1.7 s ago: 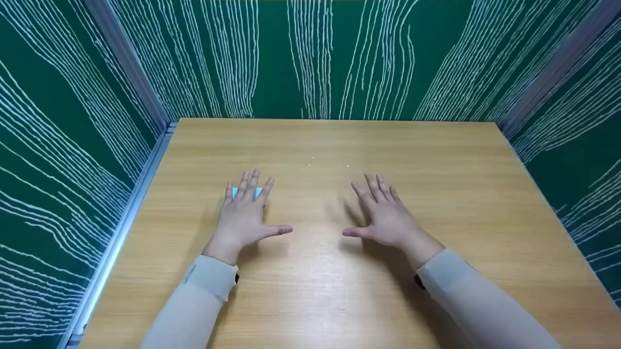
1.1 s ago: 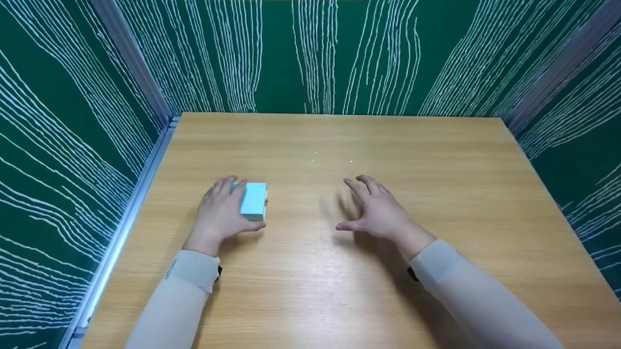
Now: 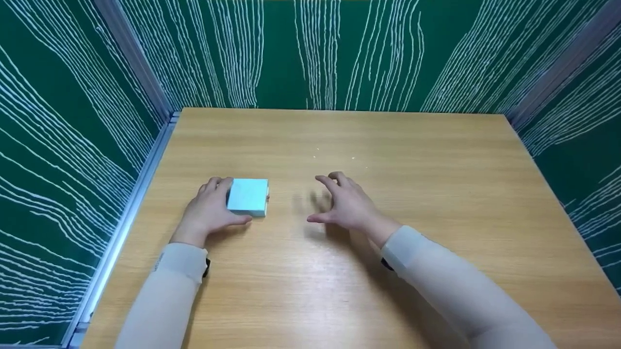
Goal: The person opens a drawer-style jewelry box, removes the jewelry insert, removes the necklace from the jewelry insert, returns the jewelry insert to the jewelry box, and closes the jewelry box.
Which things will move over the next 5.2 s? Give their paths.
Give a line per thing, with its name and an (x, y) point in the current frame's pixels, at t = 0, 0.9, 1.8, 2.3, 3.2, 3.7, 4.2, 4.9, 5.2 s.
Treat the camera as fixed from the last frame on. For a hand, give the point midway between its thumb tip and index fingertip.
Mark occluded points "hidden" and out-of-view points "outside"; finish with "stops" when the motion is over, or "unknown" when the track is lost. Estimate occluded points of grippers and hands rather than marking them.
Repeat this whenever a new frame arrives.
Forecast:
right hand: (324, 195) (297, 196) (286, 194) stops

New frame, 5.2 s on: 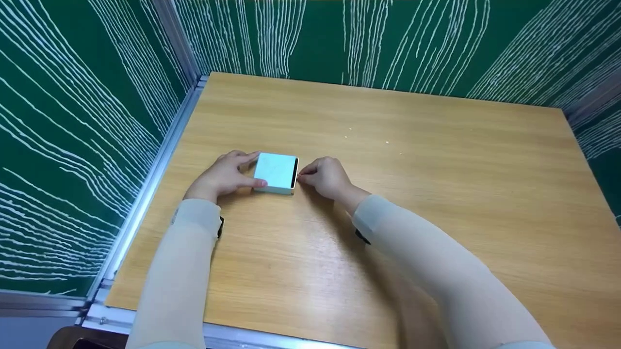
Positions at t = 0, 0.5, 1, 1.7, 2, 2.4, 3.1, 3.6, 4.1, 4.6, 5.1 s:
right hand: (311, 177) (313, 177) (316, 178) (319, 178) (320, 178) (323, 179) (324, 179) (326, 179) (328, 180) stops

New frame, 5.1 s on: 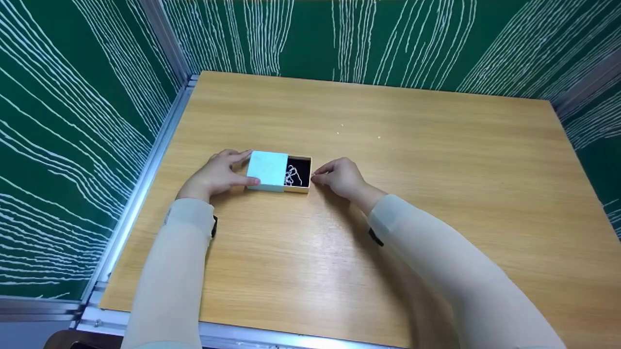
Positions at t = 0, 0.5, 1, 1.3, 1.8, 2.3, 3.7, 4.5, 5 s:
right hand: (325, 177) (327, 177) (328, 177) (329, 176) (326, 164) (316, 169) stops

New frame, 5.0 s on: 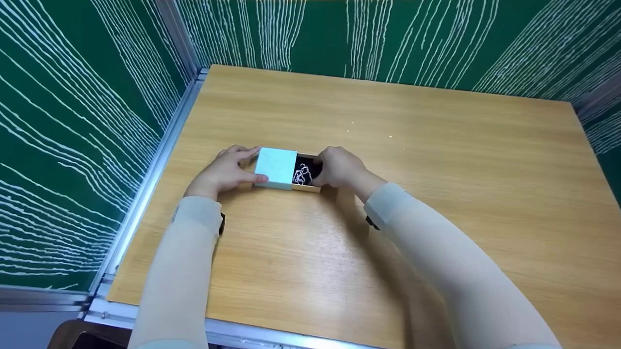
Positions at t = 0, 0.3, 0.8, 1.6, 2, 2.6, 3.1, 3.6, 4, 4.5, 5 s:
right hand: (325, 172) (324, 173) (324, 171) (325, 168) (325, 167) (327, 166) (332, 165) stops

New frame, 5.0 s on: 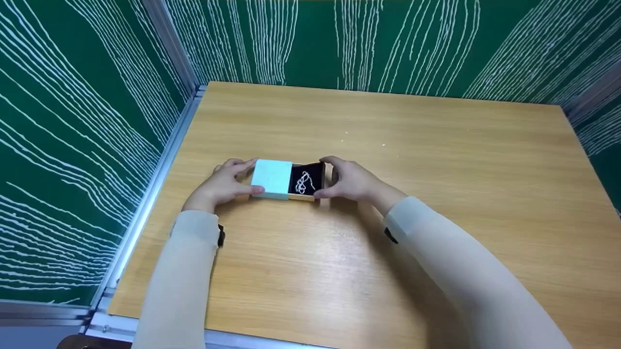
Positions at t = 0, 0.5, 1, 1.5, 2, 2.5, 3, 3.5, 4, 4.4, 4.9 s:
black square jewelry insert: (307, 179) (308, 179) (309, 179) (312, 179) (314, 177) (316, 172) (317, 170) (318, 169) (322, 168) stops
silver chain necklace: (304, 182) (304, 182) (306, 182) (308, 181) (309, 179) (312, 174) (312, 173) (313, 171) (317, 171) (319, 172) (323, 173)
left hand: (274, 172) (273, 172) (273, 172) (273, 171) (273, 172) (275, 171) (275, 173) (277, 169) (300, 155) (317, 156) (327, 170)
right hand: (330, 175) (332, 179) (334, 179) (336, 177) (338, 175) (340, 171) (342, 170) (343, 169) (348, 170) (350, 171) (352, 173)

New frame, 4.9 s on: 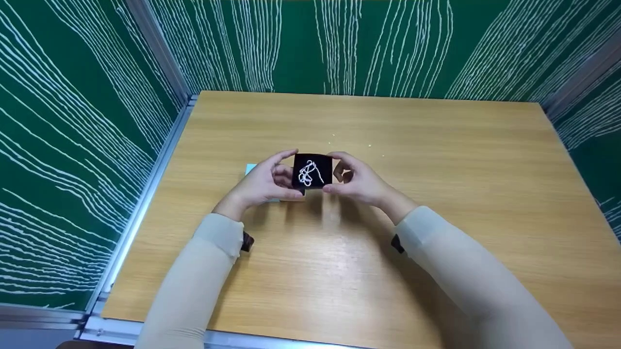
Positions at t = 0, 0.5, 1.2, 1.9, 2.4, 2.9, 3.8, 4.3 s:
right hand: (337, 172) (338, 175) (339, 163) (328, 180) (329, 183) (331, 183) (337, 181) (338, 180)

